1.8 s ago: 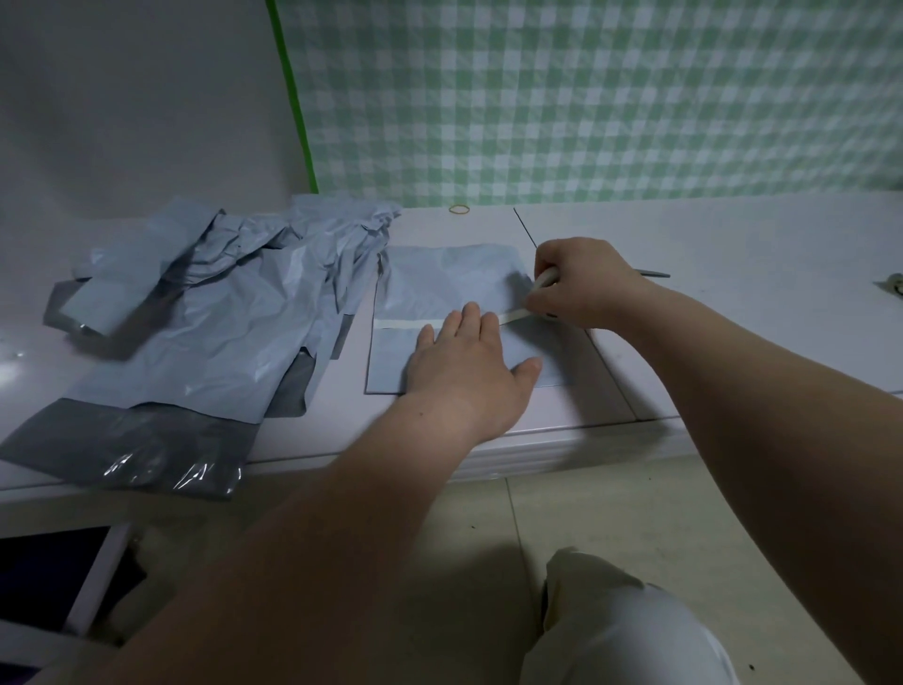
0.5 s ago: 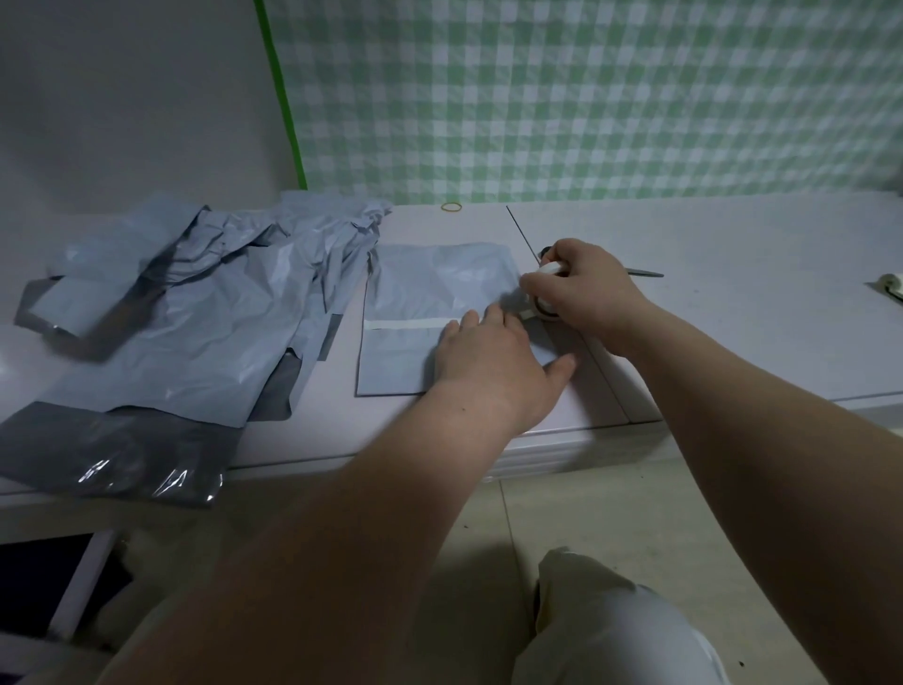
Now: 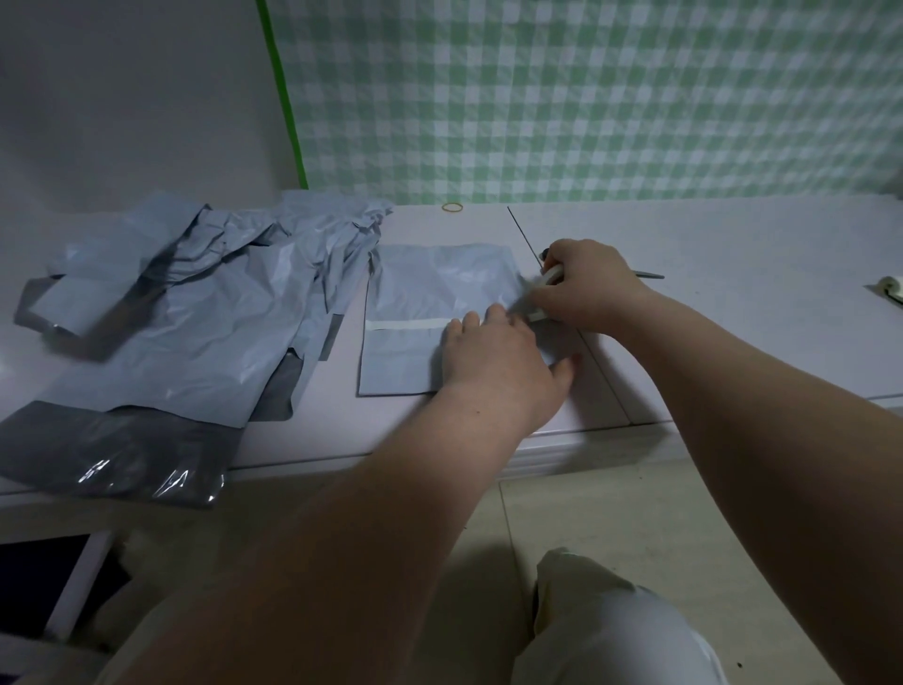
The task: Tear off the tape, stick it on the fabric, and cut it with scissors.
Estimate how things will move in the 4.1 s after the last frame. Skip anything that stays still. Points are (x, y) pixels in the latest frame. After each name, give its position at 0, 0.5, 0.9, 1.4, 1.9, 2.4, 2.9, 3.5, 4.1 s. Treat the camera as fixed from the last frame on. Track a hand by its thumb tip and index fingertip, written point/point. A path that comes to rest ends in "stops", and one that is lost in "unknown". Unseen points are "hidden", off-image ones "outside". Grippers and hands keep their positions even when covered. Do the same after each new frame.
white tape roll: (550, 280) (553, 287) (569, 295) (568, 289) (576, 295) (576, 317) (581, 320) (513, 277) (516, 290)
black-handled scissors: (641, 274) (641, 274) (641, 274) (566, 256) (614, 301) (626, 294) (626, 265) (609, 303) (611, 331)
left hand: (568, 352)/(512, 318) (577, 346)/(525, 321) (524, 322)/(534, 308) (513, 281)/(530, 259) (529, 278)/(541, 257) (532, 287)/(547, 271) (581, 298)/(583, 286) (507, 286)/(503, 289) (511, 294)/(499, 303)
right hand: (530, 291)/(543, 278) (530, 295)/(544, 278) (571, 236)/(571, 267) (588, 248)/(578, 259) (589, 264)/(605, 279) (649, 323)/(655, 307) (629, 275)/(638, 269) (593, 285)/(604, 310) (608, 315)/(609, 349)

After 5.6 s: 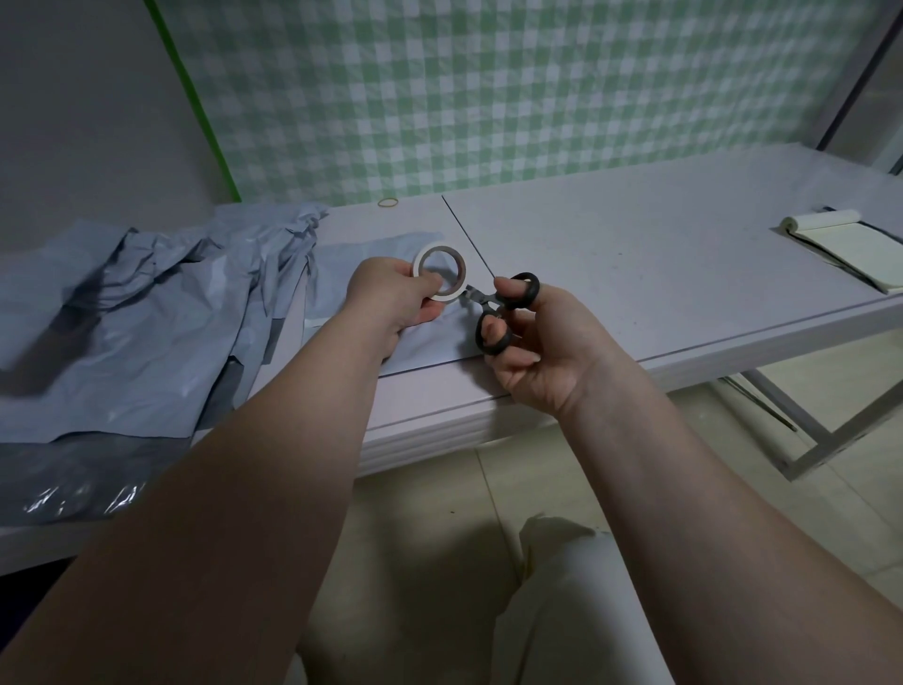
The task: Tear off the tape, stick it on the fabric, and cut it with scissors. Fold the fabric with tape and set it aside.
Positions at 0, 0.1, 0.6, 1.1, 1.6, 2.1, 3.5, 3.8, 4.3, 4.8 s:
grey plastic mailer bag: (416, 336) (416, 336) (416, 336) (416, 336) (416, 336) (416, 336) (493, 219) (586, 206) (588, 232) (576, 224)
white tape roll: (440, 271) (440, 272) (435, 250) (510, 270) stops
black-handled scissors: (497, 305) (497, 305) (522, 280) (539, 267) (553, 275) stops
left hand: (439, 280)/(434, 282) (437, 279)/(434, 281) (433, 255)/(436, 261) (486, 266)/(485, 257) (423, 320)/(408, 301) (385, 333)/(336, 298) (454, 180)/(450, 147) (547, 177)/(539, 139) (543, 212)/(538, 209) (564, 246)/(542, 222)
right hand: (488, 294)/(494, 309) (489, 298)/(496, 307) (512, 284)/(523, 291) (562, 273)/(558, 265) (432, 310)/(436, 310) (449, 312)/(471, 311) (517, 205)/(517, 222) (633, 185)/(604, 162) (629, 198)/(611, 189) (593, 224)/(610, 216)

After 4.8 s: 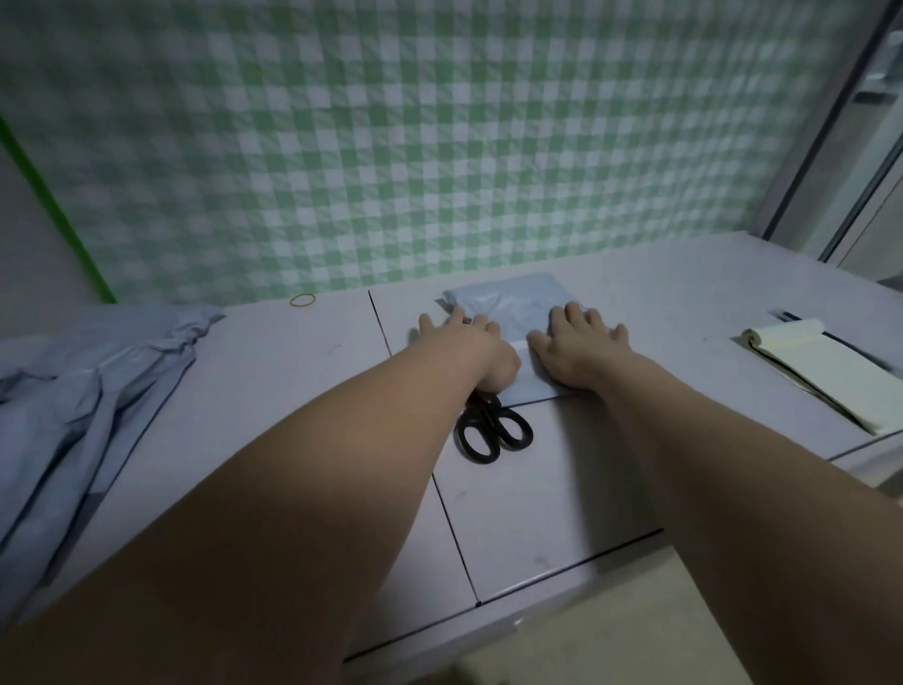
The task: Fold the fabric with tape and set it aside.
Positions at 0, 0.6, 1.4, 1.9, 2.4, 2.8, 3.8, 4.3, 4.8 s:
grey plastic mailer bag: (519, 328) (541, 333) stops
grey plastic mailer bag with dark flap: outside outside (16, 380) (42, 283) (253, 335) (295, 378) (286, 408) (292, 410) (296, 413)
left hand: (505, 355)/(482, 322) (329, 299)/(368, 305) outside outside (102, 380)/(138, 342) (197, 439)/(228, 391) (82, 470)/(118, 463) (31, 283)/(58, 334) (149, 336)/(176, 348)
right hand: (538, 329)/(557, 316) (434, 301)/(435, 328) (20, 470)/(39, 484) outside/(20, 408) (233, 357)/(204, 357) (242, 367)/(296, 303) (262, 430)/(259, 419) unknown

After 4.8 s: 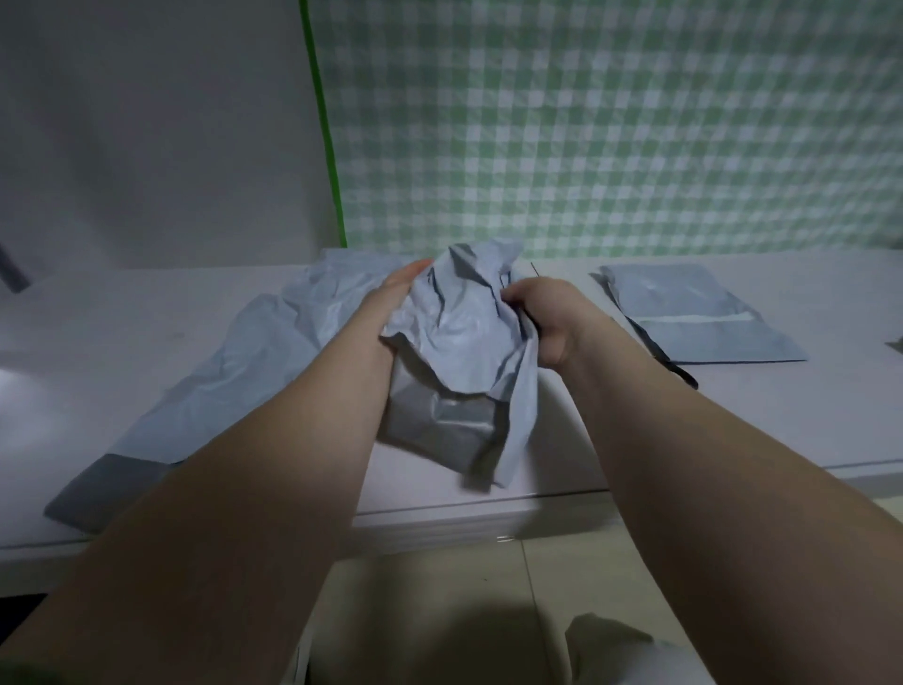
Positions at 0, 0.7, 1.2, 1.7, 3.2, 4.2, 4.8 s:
grey plastic mailer bag with dark flap: (463, 353) (488, 387) (476, 390) (488, 423) (496, 381) (490, 371) (481, 392)
left hand: (431, 265)/(440, 278) (471, 362)/(466, 328) (426, 421)/(423, 337) (421, 378)/(429, 396) (430, 314)/(427, 280) (422, 313)/(439, 298) (416, 297)/(424, 291)
right hand: (497, 305)/(473, 303) (536, 387)/(549, 373) (565, 409)/(559, 388) (575, 396)/(578, 393) (527, 296)/(511, 287) (439, 386)/(412, 390) (532, 321)/(526, 317)

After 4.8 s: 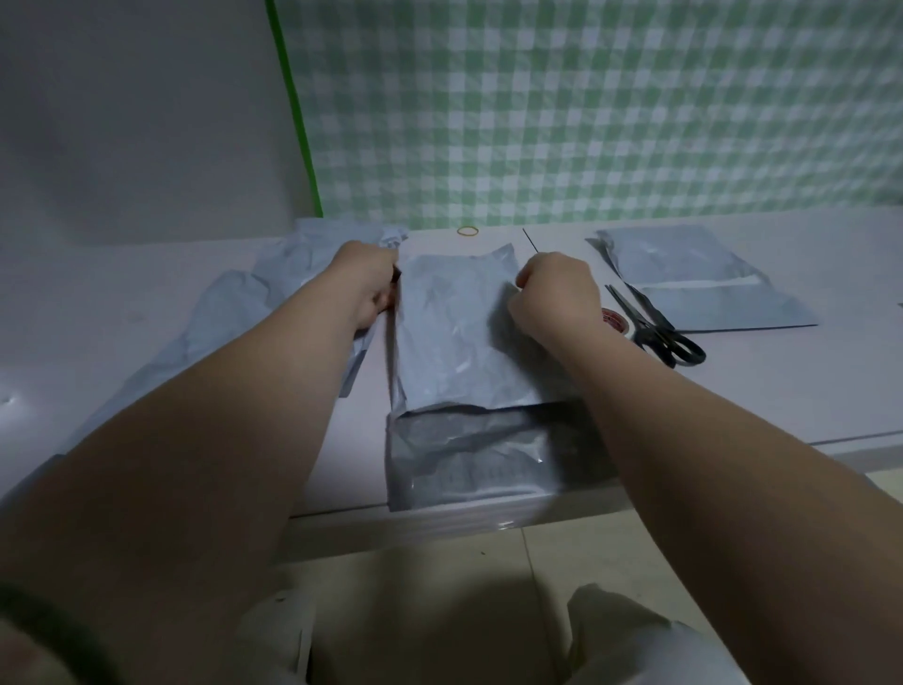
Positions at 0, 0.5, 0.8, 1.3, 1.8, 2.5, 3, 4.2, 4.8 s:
left hand: (399, 268)/(408, 263) (408, 269)/(412, 263) (407, 261)/(397, 259) (391, 261)/(396, 260) (407, 316)/(412, 304) (408, 346)/(409, 336) (435, 353)/(438, 306) (404, 421)/(437, 436) (390, 326)/(385, 378)
right hand: (526, 291)/(519, 287) (533, 297)/(532, 286) (537, 297)/(531, 285) (537, 308)/(535, 293) (544, 315)/(541, 293) (553, 327)/(551, 308) (511, 338)/(496, 318) (577, 497)/(535, 379) (559, 359)/(557, 392)

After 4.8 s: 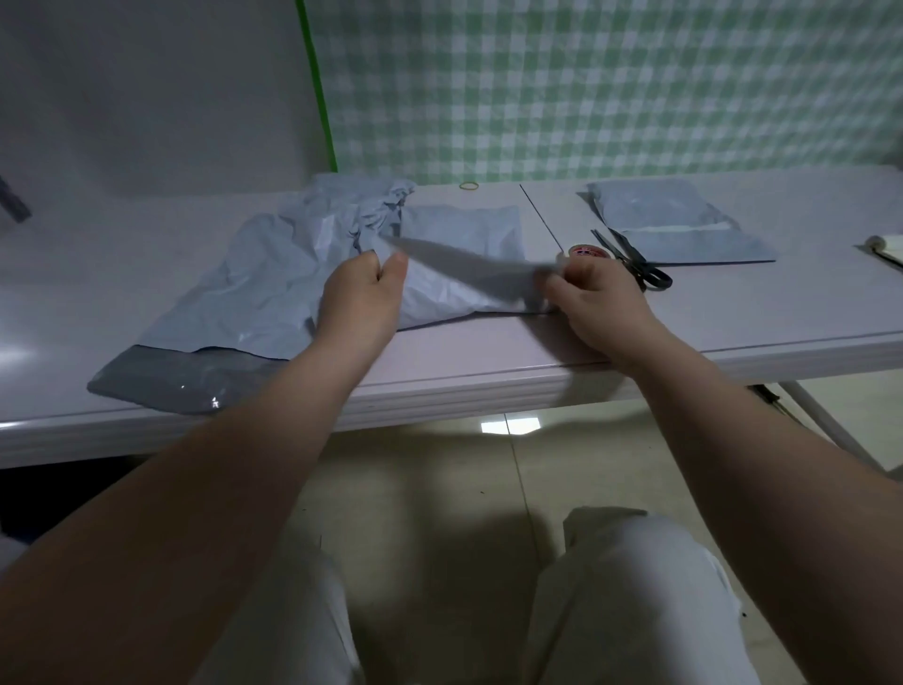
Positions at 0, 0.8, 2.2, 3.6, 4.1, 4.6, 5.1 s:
left hand: (400, 245)/(396, 292) (402, 275)/(385, 256) (452, 305)/(450, 271) (467, 312)/(462, 277) (476, 323)/(473, 328) (437, 337)/(431, 330) (397, 340)/(399, 332)
right hand: (540, 277)/(538, 303) (550, 282)/(551, 300) (523, 284)/(510, 274) (518, 261)/(514, 253) (482, 331)/(493, 334) (482, 337)/(499, 323) (535, 331)/(538, 322)

